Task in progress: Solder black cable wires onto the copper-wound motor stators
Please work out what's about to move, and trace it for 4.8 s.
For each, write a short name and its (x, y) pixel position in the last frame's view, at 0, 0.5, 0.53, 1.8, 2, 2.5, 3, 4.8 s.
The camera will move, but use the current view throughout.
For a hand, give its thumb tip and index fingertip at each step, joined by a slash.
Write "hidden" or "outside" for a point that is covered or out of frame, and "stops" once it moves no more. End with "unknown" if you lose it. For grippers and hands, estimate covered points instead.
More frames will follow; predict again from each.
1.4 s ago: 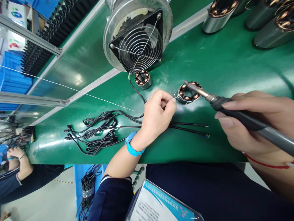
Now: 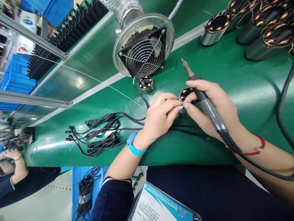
soldering iron: (205, 103) (200, 104) (200, 101) (239, 134) (239, 134) (238, 134) (239, 132) hidden
left hand: (181, 105)/(183, 105) (169, 103)/(172, 106) (169, 103)/(172, 106) (174, 107)/(176, 108) stops
right hand: (184, 103)/(183, 84) (186, 103)/(177, 90) (186, 101)/(178, 87) (211, 132)/(209, 123) (212, 140)/(214, 125) (213, 134)/(216, 123) (210, 123)/(211, 123) unknown

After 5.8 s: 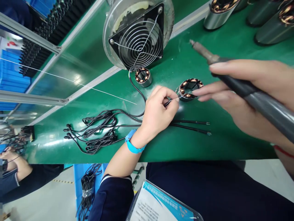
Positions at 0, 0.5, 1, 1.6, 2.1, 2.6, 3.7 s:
soldering iron: (243, 88) (210, 89) (210, 91) (229, 86) (210, 93) (197, 97) (196, 97)
copper-wound motor stator: (191, 89) (189, 89) (189, 89) (189, 89) (188, 89) (185, 91) (183, 92)
left hand: (173, 99)/(175, 102) (173, 99)/(175, 101) (173, 99)/(174, 101) (172, 101)/(169, 102) (170, 102)/(168, 102) (170, 97)/(167, 102) (184, 96)/(167, 102)
right hand: (210, 91)/(202, 69) (190, 94)/(182, 76) (190, 95)/(182, 78) (200, 84)/(195, 68) (187, 96)/(184, 77) (178, 95)/(172, 91) (177, 98)/(169, 89)

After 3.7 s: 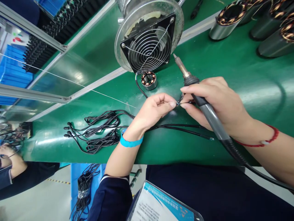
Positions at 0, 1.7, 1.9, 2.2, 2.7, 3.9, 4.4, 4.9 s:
soldering iron: (203, 103) (229, 99) (248, 88) (230, 95) (235, 93) hidden outside outside
black power cable: (130, 115) (130, 115) (129, 114) (130, 115) (131, 114) (142, 119) (142, 119) (132, 116)
thin silver solder wire: (80, 85) (80, 85) (80, 85) (80, 85) (80, 85) (55, 42) (72, 67) (82, 79)
left hand: (191, 101)/(173, 106) (183, 99)/(173, 104) (181, 99)/(173, 104) (181, 98)/(175, 94) (185, 102)/(183, 105) (70, 32)/(62, 28) (109, 57)/(108, 62) (180, 102)/(181, 97)
right hand: (182, 103)/(177, 93) (199, 96)/(202, 81) (203, 92)/(214, 68) (193, 100)/(204, 74) (198, 98)/(210, 71) unknown

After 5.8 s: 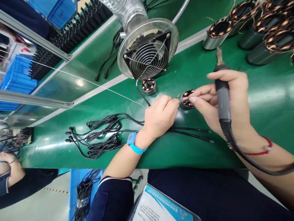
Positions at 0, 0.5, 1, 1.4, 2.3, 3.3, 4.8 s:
soldering iron: (222, 92) (222, 94) (220, 95) (219, 95) (212, 100) (211, 99) (204, 98)
black power cable: (133, 119) (134, 119) (134, 120) (134, 120) (135, 120) (135, 119) (130, 113)
left hand: (176, 102)/(177, 103) (177, 102)/(177, 104) (176, 102)/(176, 104) (176, 102)/(176, 104) (184, 105)/(182, 104) (188, 103)/(183, 104) (184, 100)/(178, 104)
right hand: (186, 101)/(206, 80) (182, 102)/(205, 83) (182, 103)/(201, 84) (182, 103)/(203, 86) (186, 107)/(195, 85) (193, 103)/(192, 84) (196, 101)/(190, 85)

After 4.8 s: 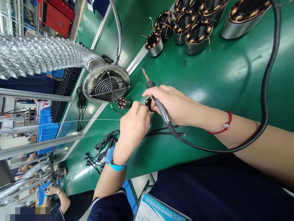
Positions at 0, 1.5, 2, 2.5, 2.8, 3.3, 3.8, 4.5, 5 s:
soldering iron: (158, 103) (158, 104) (145, 119) (150, 107) (148, 110) (149, 109) (171, 113) (181, 127) (173, 117)
copper-wound motor stator: (150, 104) (150, 104) (143, 113) (146, 109) (147, 108) (147, 108) (150, 107) stops
black power cable: (115, 131) (115, 134) (109, 140) (108, 139) (114, 137) (115, 138) (119, 137) (121, 136) (122, 136)
left hand: (146, 109)/(146, 112) (138, 110)/(137, 108) (105, 115)/(119, 97) (134, 118)/(136, 122) (138, 116)/(140, 119) (141, 119)/(143, 118) (145, 118)/(146, 121) (147, 116)/(148, 120) (147, 116)/(148, 120)
right hand: (154, 108)/(143, 98) (152, 109)/(140, 99) (135, 124)/(122, 112) (140, 113)/(132, 100) (143, 114)/(130, 106) (143, 115)/(131, 105) (163, 118)/(158, 106) (166, 137)/(178, 133) unknown

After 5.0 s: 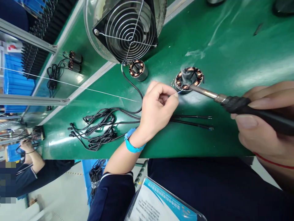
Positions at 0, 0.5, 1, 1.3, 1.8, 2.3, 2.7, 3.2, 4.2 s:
soldering iron: (242, 99) (228, 85) (217, 73) (215, 73) (201, 84) (196, 83) (191, 83) (198, 82) (224, 69)
copper-wound motor stator: (189, 80) (189, 80) (185, 80) (183, 80) (180, 83) (180, 84) (179, 87) (182, 85) (163, 87)
black power cable: (130, 112) (128, 112) (127, 112) (124, 112) (121, 111) (121, 110) (121, 110) (121, 109) (111, 106)
left hand: (173, 93)/(173, 98) (172, 93)/(173, 98) (172, 94)/(171, 95) (174, 94)/(167, 99) (169, 92)/(164, 97) (165, 89)/(161, 96) (166, 87)/(163, 92) (170, 89)/(165, 95) (142, 83)/(146, 89)

